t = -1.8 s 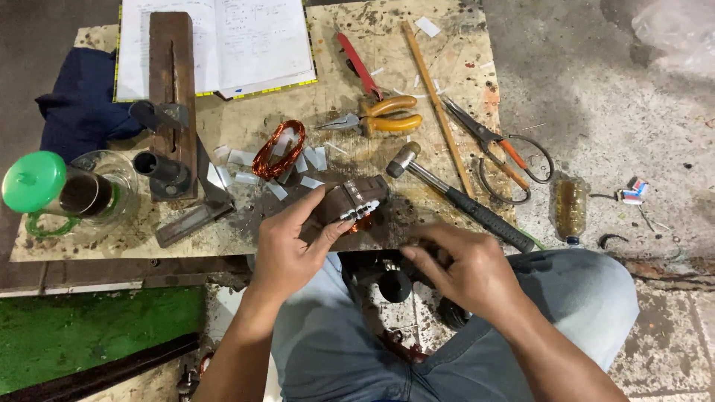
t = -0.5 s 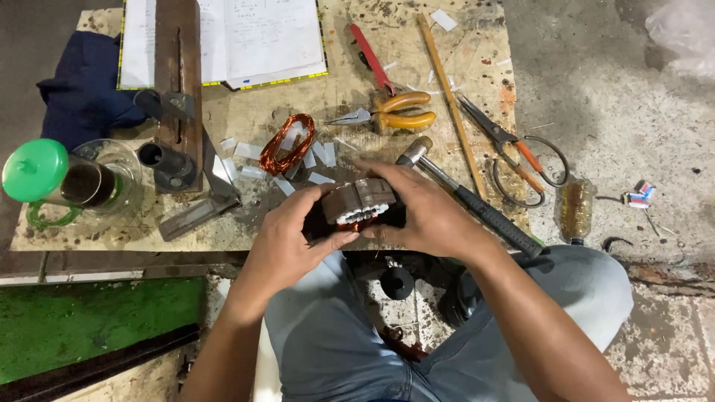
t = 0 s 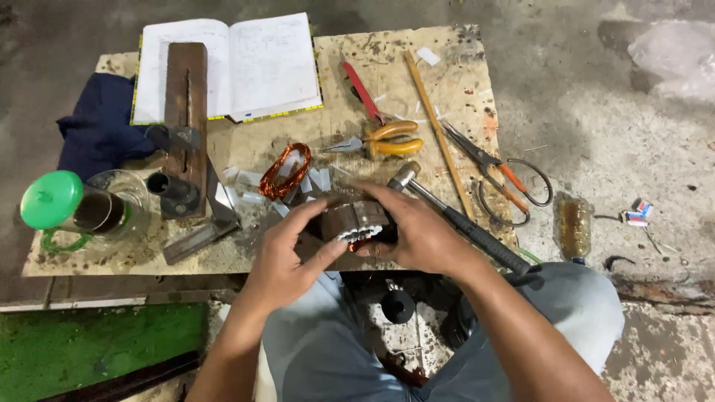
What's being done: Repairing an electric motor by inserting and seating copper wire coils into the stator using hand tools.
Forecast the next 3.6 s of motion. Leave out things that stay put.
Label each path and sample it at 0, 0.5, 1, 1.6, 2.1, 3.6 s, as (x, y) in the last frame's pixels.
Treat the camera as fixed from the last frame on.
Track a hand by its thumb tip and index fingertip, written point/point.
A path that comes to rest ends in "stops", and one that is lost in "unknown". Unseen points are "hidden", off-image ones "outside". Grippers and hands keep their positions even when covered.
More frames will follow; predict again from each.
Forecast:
small dark block: (388, 231) (405, 227) (407, 220) (375, 212) (374, 216) (369, 208)
left hand: (341, 245)/(329, 204) (356, 233)/(346, 199) (397, 233)/(383, 182) (325, 235)/(331, 205) (314, 278)/(308, 259) (332, 244)/(310, 210)
right hand: (376, 250)/(343, 178) (400, 245)/(385, 191) (397, 233)/(390, 195) (388, 234)/(383, 195) (365, 240)/(364, 197) (485, 136)/(485, 116)

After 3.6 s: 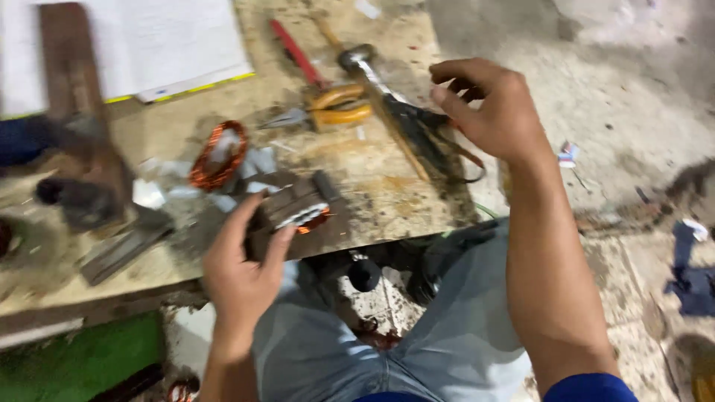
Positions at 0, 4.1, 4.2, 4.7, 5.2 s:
black wire spool: hidden (646, 228) (624, 260) (559, 241) (678, 233)
thin copper wire strand: hidden hidden (597, 211) (496, 228) (594, 162)
left hand: (289, 231)/(258, 197) (462, 235)/(444, 186) (535, 262)/(509, 183) (530, 258)/(533, 243) (606, 180)/(575, 193)
right hand: (438, 93)/(435, 71) (620, 237)/(594, 213) (602, 273)/(571, 247) (527, 230)/(566, 182) outside

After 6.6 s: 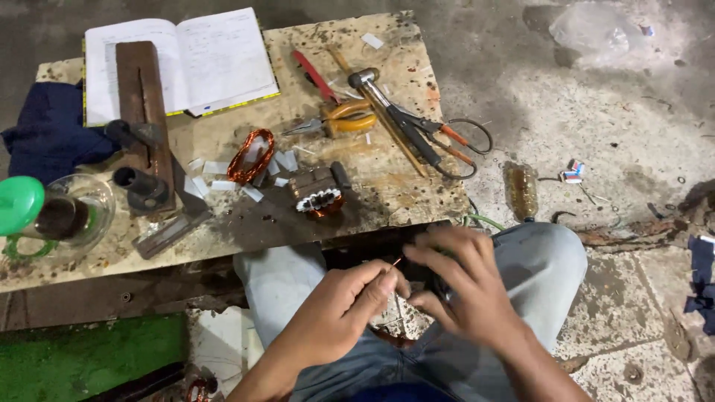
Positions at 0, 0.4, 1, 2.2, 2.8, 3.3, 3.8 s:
thin copper wire strand: (395, 264) (377, 260) (395, 267) (403, 225) (322, 236) stops
left hand: (393, 279)/(407, 298) (343, 284)/(356, 298) (341, 281)/(352, 244) (309, 276)/(330, 271) (325, 264)/(341, 253) (317, 258)/(332, 247) (316, 258)/(327, 244)
right hand: (411, 303)/(409, 249) (413, 233)/(403, 251) (412, 255)/(409, 254) (421, 232)/(417, 218) (381, 223)/(372, 207) (377, 226)/(368, 211) (376, 230)/(369, 213)

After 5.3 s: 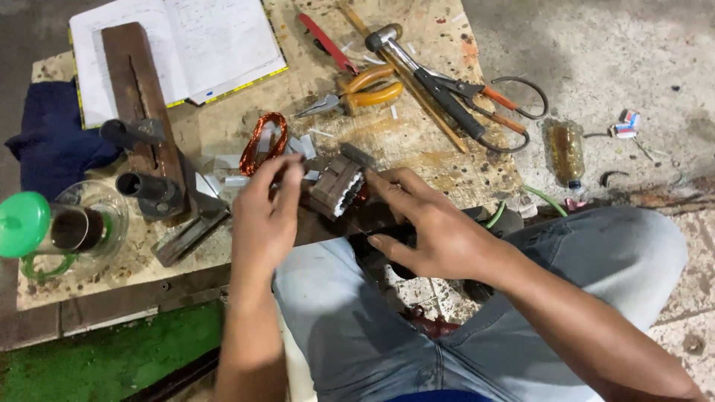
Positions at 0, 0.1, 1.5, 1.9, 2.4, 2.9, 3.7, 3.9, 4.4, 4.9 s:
orange-handled scissors: (481, 96) (481, 96) (481, 96) (477, 89) (517, 96) (419, 277) (495, 213) (472, 80) (443, 54) (443, 54)
left hand: (297, 169)/(302, 157) (311, 178)/(315, 160) (324, 146)/(326, 146) (325, 144)/(329, 149) (329, 144)/(331, 156) (331, 146)/(331, 157) (329, 141)/(331, 153) (324, 142)/(328, 153) (326, 150)/(328, 151) (323, 141)/(328, 152)
right hand: (372, 244)/(366, 168) (371, 241)/(365, 169) (421, 182)/(416, 163) (497, 115)/(493, 81) (502, 98)/(522, 76) (415, 280)/(393, 288) (474, 206)/(456, 219) (462, 113)/(487, 121) (363, 195)/(371, 191) (367, 217)/(365, 202)

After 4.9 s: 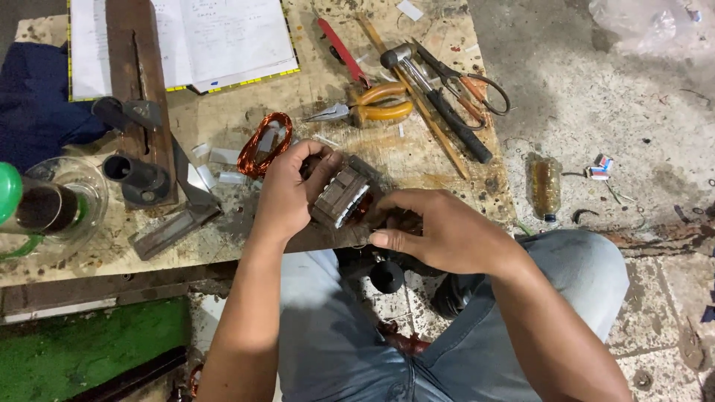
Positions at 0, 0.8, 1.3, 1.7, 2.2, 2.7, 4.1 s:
left hand: (336, 150)/(337, 160) (339, 156)/(338, 166) (325, 157)/(332, 167) (311, 202)/(319, 188) (343, 231)/(321, 189) (352, 241)/(322, 200) (305, 198)/(310, 183)
right hand: (375, 233)/(371, 216) (386, 220)/(370, 212) (380, 213)/(369, 201) (372, 217)/(372, 208) (374, 215)/(373, 205) stops

